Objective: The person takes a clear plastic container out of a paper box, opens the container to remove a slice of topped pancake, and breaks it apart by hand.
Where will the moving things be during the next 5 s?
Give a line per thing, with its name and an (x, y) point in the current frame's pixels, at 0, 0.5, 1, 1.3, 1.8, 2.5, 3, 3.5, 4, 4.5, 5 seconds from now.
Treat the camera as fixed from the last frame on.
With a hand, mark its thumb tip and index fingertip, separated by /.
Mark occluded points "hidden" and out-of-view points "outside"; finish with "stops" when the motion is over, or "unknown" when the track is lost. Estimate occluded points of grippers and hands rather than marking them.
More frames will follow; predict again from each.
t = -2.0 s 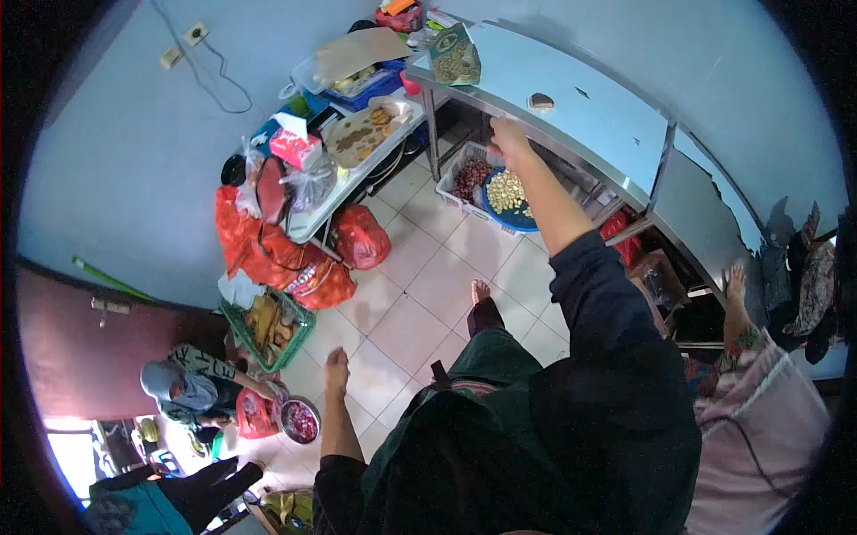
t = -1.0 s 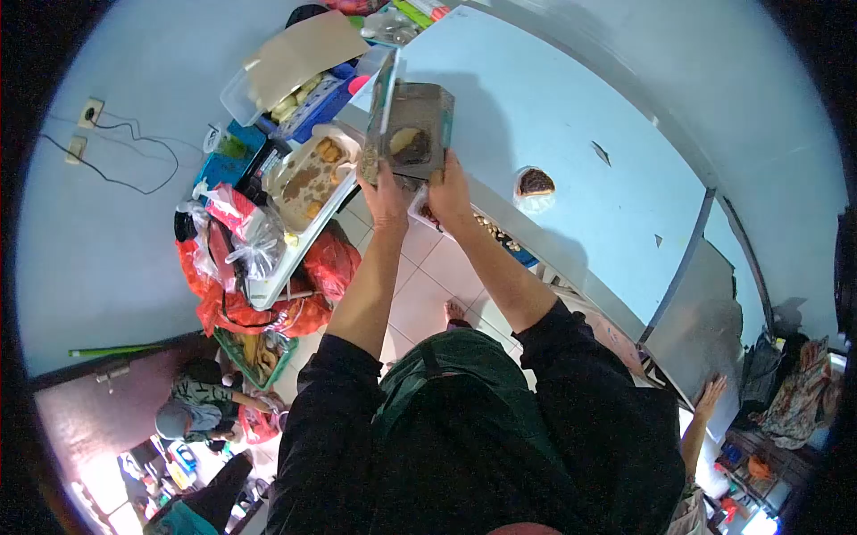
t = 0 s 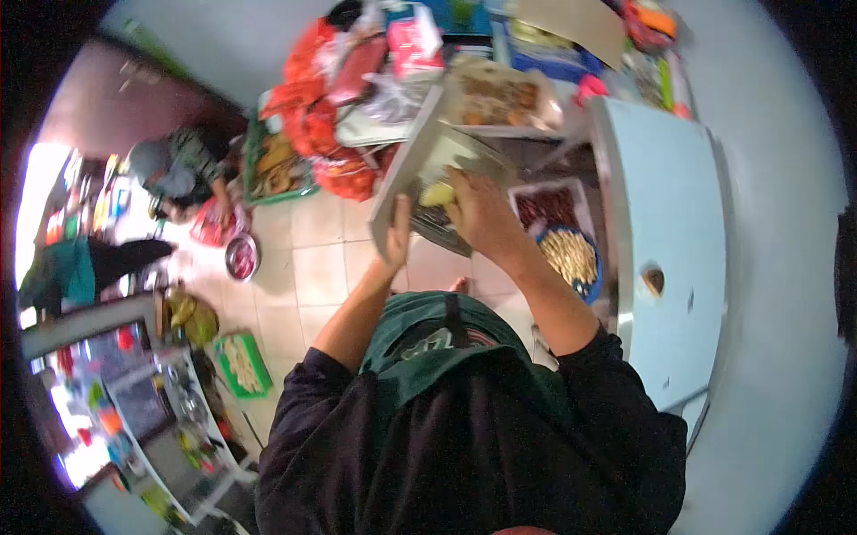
green and gold paper box: (439, 174) (326, 269) (307, 264) (299, 257) (293, 213) (630, 148) (680, 176) (635, 138) (578, 117) (671, 169) (675, 170)
clear plastic clamshell container: (437, 205) (382, 268) (339, 263) (323, 264) (354, 214) (539, 256) (559, 264) (552, 256) (544, 251) (551, 272) (545, 251)
chocolate and cheese topped pancake: (435, 203) (381, 267) (338, 263) (322, 263) (354, 214) (539, 254) (559, 263) (553, 255) (545, 250) (550, 272) (547, 250)
left hand: (402, 199)/(407, 184) (336, 268)/(343, 261) (310, 277)/(321, 267) (293, 277)/(318, 272) (274, 229)/(287, 227) (589, 135)/(582, 131) (654, 183)/(647, 162) (583, 123)/(581, 116) (536, 132)/(536, 119) (644, 195)/(637, 161) (597, 174)/(597, 145)
right hand: (456, 205)/(459, 167) (385, 262)/(382, 244) (342, 258)/(338, 244) (323, 254)/(320, 234) (359, 207)/(366, 193) (552, 254)/(554, 248) (572, 265)/(573, 257) (566, 255)/(568, 247) (558, 247)/(556, 238) (565, 270)/(564, 264) (562, 251)/(564, 242)

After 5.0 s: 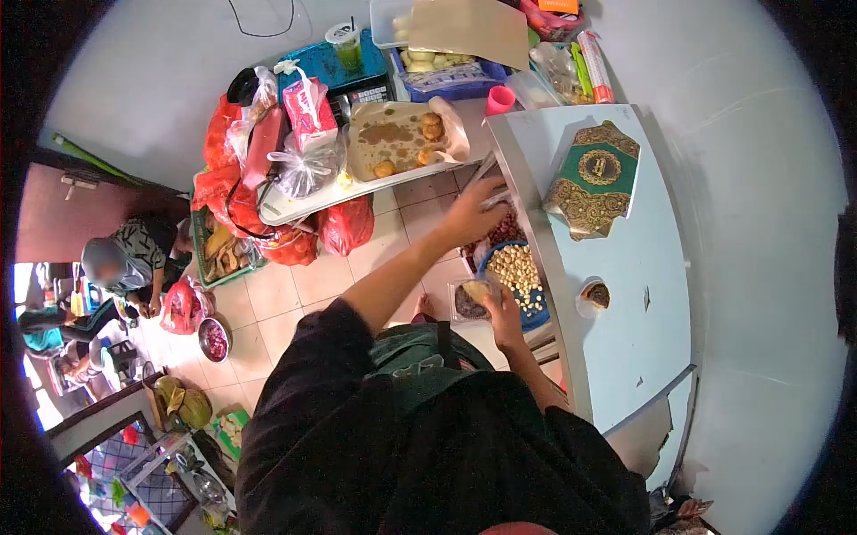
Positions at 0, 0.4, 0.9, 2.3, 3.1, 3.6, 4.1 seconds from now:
clear plastic clamshell container: (470, 300) (373, 291) (264, 275) (333, 160) (308, 148) (283, 180) (259, 221)
chocolate and cheese topped pancake: (471, 298) (373, 291) (264, 275) (332, 158) (307, 147) (282, 178) (259, 219)
left hand: (503, 212)/(499, 178) (341, 259)/(381, 270) (239, 258)/(272, 247) (299, 159)/(337, 144) (267, 153)/(304, 128) (242, 189)/(273, 158) (228, 240)/(254, 205)
right hand: (485, 297)/(489, 284) (377, 283)/(376, 268) (271, 294)/(247, 255) (351, 171)/(352, 159) (351, 127)/(349, 120) (290, 142)/(280, 127) (255, 184)/(249, 178)

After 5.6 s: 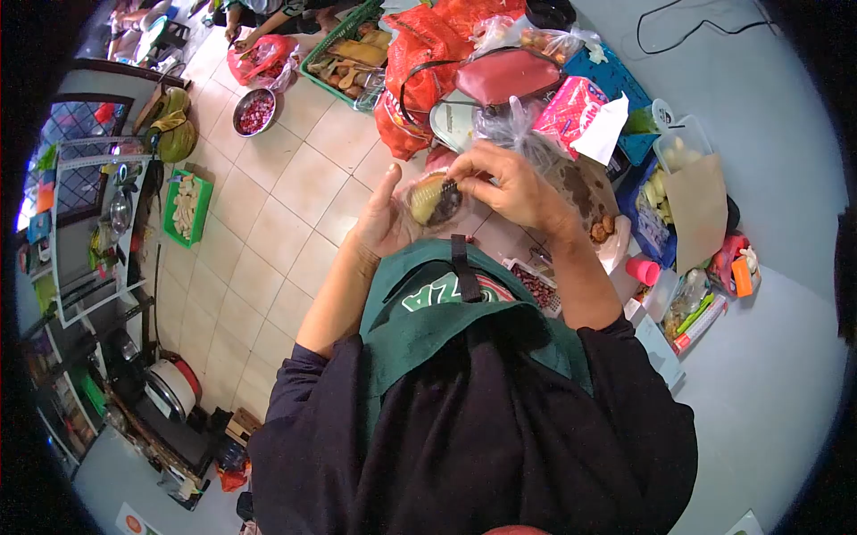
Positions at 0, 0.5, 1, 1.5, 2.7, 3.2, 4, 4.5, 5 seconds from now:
clear plastic clamshell container: (434, 202) (479, 215) (497, 210) (499, 210) (484, 217) (464, 219) (463, 191) (486, 184) (492, 191)
chocolate and cheese topped pancake: (434, 201) (480, 218) (497, 213) (499, 211) (485, 220) (465, 220) (446, 187) (463, 196) (474, 211)
left hand: (394, 162)/(453, 175) (465, 189)/(481, 175) (484, 190)/(501, 179) (485, 191)/(499, 180) (470, 198)/(483, 184) (440, 193)/(464, 177) (403, 185)/(424, 149) (407, 180)/(449, 159) (421, 185)/(462, 166)
right hand: (465, 187)/(459, 176) (489, 206)/(484, 196) (511, 197)/(511, 179) (517, 190)/(524, 186) (498, 189)/(500, 186) (471, 180)/(477, 182) (507, 176)/(509, 163) (538, 166)/(533, 157) (549, 148)/(542, 137)

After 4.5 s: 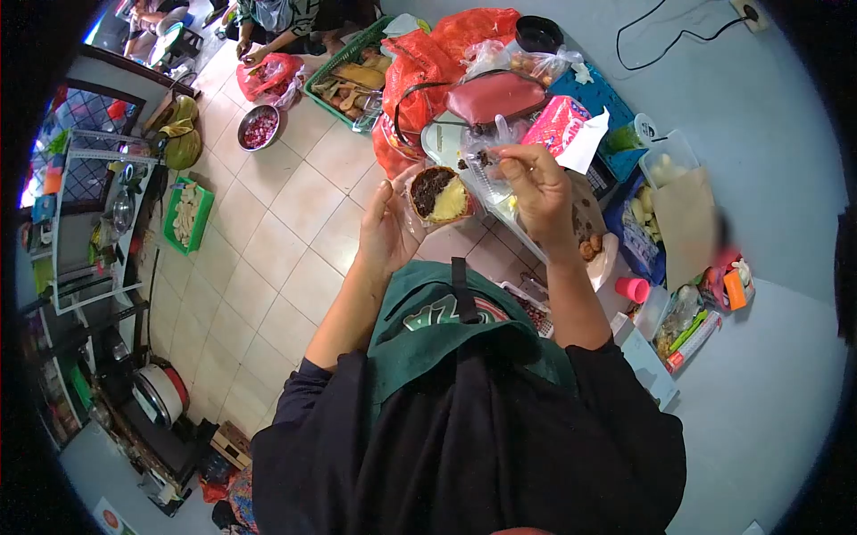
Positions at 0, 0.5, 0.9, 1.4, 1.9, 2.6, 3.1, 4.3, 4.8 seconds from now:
clear plastic clamshell container: (458, 182) (464, 188) (468, 197) (462, 205) (465, 206) (468, 208) (468, 207) (455, 194) (441, 184)
chocolate and cheese topped pancake: (438, 195) (448, 210) (455, 224) (453, 237) (455, 242) (458, 243) (457, 243) (453, 227) (443, 214)
left hand: (385, 178)/(427, 162) (398, 183)/(439, 169) (414, 189)/(447, 175) (426, 182)/(451, 180) (436, 188)/(460, 182) (441, 188)/(466, 182) (445, 193)/(468, 180) (422, 178)/(443, 164) (407, 170)/(426, 154)
right hand: (505, 163)/(501, 155) (515, 145)/(508, 136) (509, 150)/(504, 140) (494, 155)/(490, 142) (491, 160)/(492, 142) (499, 168)/(494, 145) (504, 161)/(496, 140) (499, 183)/(495, 172) (482, 202)/(474, 193)

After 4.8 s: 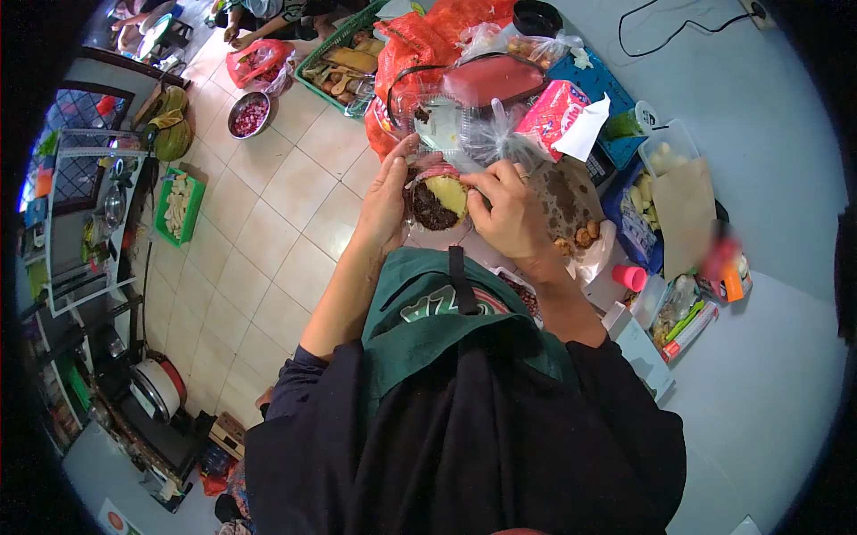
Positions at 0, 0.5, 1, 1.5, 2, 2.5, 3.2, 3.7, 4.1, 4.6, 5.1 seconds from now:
clear plastic clamshell container: (435, 170) (434, 165) (437, 168) (438, 169) (433, 171) (430, 173) (433, 172) (436, 173) (438, 170) (429, 164) (418, 162)
chocolate and cheese topped pancake: (438, 202) (436, 197) (439, 200) (438, 202) (434, 207) (433, 206) (434, 209) (442, 209) (447, 204) (456, 187) (458, 178)
left hand: (399, 156)/(419, 139) (395, 155)/(414, 137) (402, 157)/(418, 138) (407, 159)/(421, 141) (402, 162)/(416, 145) (396, 161)/(411, 144) (400, 163)/(416, 149) (405, 164)/(420, 148) (408, 161)/(423, 146) (408, 156)/(400, 154) (404, 154)/(394, 131)
right hand: (478, 190)/(470, 180) (474, 188)/(466, 173) (474, 187)/(464, 176) (469, 187)/(461, 181) (467, 190)/(460, 184) (459, 203)/(456, 191) (455, 201)/(452, 194) (456, 201)/(445, 191) (464, 191)/(452, 183) (484, 172)/(465, 162) (488, 171)/(469, 152)

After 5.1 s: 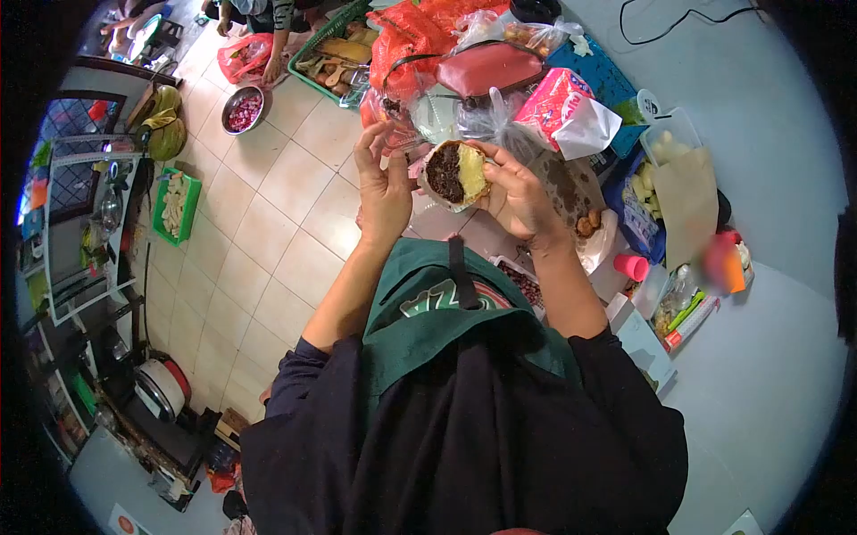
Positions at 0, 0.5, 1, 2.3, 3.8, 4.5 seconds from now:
clear plastic clamshell container: (415, 158) (431, 162) (441, 163) (445, 162) (444, 149) (448, 145)
chocolate and cheese topped pancake: (457, 173) (465, 158) (472, 156) (471, 158) (467, 145) (470, 139)
left hand: (400, 150)/(389, 126) (424, 163)/(432, 150) (435, 169)/(441, 158) (438, 174)/(447, 157) (449, 164)/(444, 137) (451, 160)/(446, 133)
right hand: (488, 165)/(467, 145) (499, 159)/(483, 132) (503, 157)/(486, 131) (503, 151)/(480, 129) (490, 173)/(483, 113) (489, 165)/(489, 111)

